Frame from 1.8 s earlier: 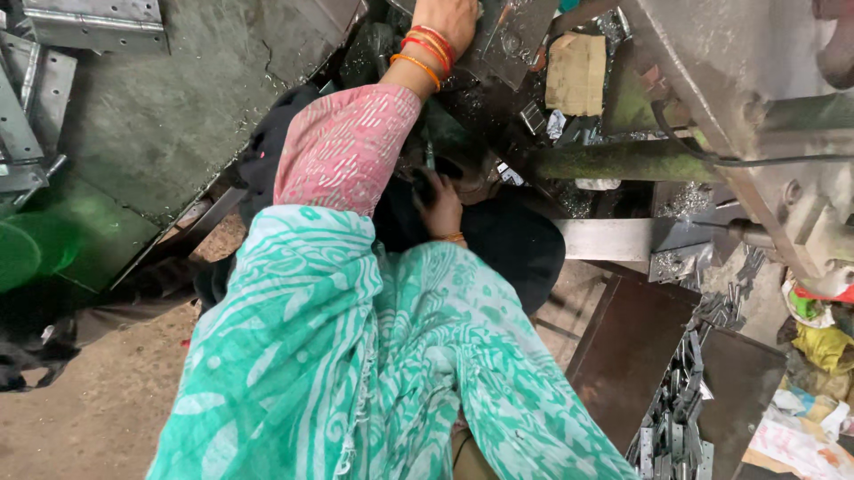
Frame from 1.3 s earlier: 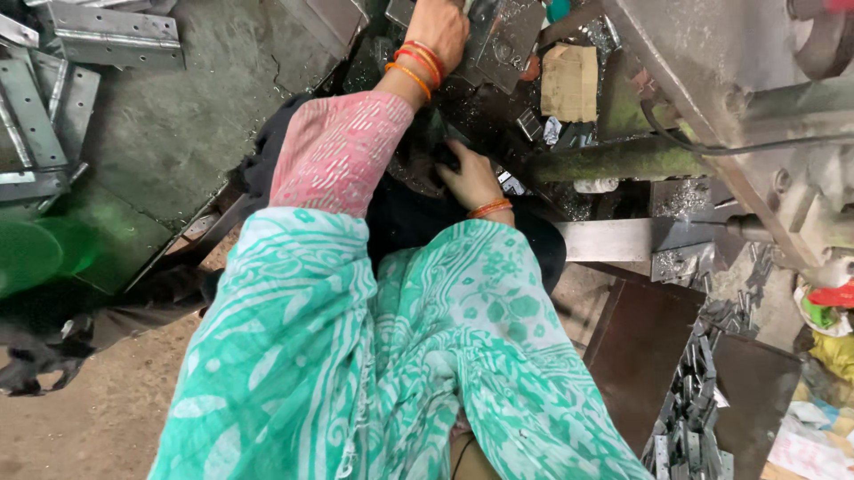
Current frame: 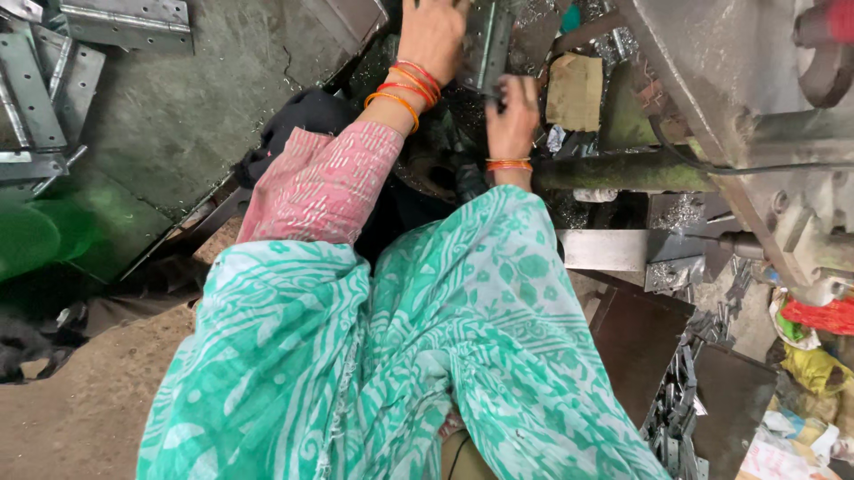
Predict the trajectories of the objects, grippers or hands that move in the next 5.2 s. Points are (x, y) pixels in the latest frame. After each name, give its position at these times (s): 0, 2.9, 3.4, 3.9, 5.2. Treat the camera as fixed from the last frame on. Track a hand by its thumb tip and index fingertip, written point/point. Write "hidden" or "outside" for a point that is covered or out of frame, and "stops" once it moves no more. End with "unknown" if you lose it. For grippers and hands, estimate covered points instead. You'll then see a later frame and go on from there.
steel hinge with holes: (492, 47) hidden hidden (198, 57) (198, 67)
machine lever with black grip: (468, 179) (434, 188) (472, 153) (470, 154) (446, 158)
right hand: (492, 99)/(500, 80) (421, 195)/(429, 168) (463, 160)/(469, 132) (460, 162)/(467, 136) (439, 168)/(448, 140)

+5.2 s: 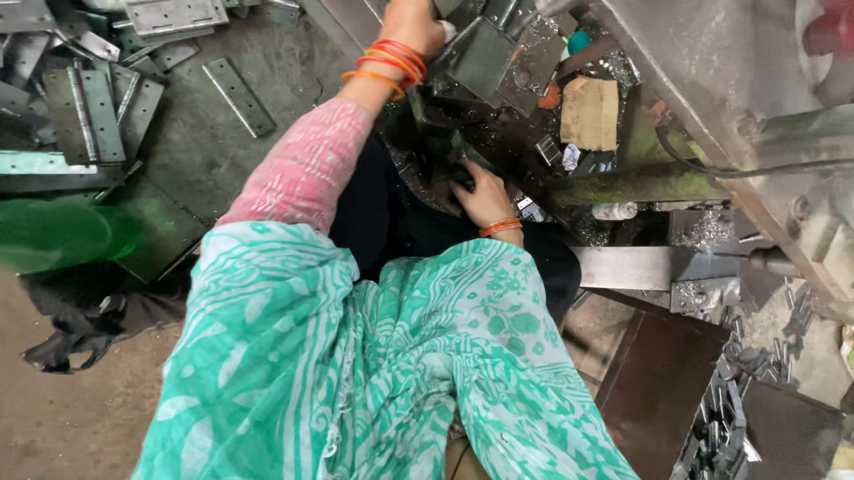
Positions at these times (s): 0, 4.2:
steel hinge with holes: (458, 37) (506, 37)
left hand: (458, 25)/(447, 0) (491, 56)/(477, 56)

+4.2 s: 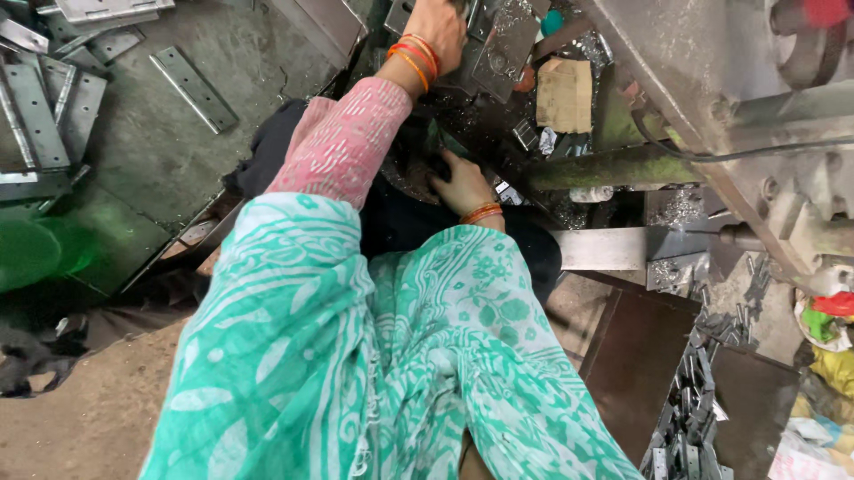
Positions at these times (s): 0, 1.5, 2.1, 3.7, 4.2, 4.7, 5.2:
steel hinge with holes: (478, 17) (470, 55) (474, 42) hidden hidden hidden hidden
machine lever with black grip: (439, 165) (455, 186) (423, 196) (439, 183) (425, 195) (456, 154) (463, 153)
left hand: (464, 38)/(449, 38) (446, 68)/(446, 28) (449, 79)/(459, 40) unknown
right hand: (433, 180)/(442, 151) (464, 109)/(469, 77) (419, 203)/(431, 170) (431, 195)/(450, 162) (410, 204)/(436, 164) (444, 160)/(459, 133) (454, 157)/(470, 131)

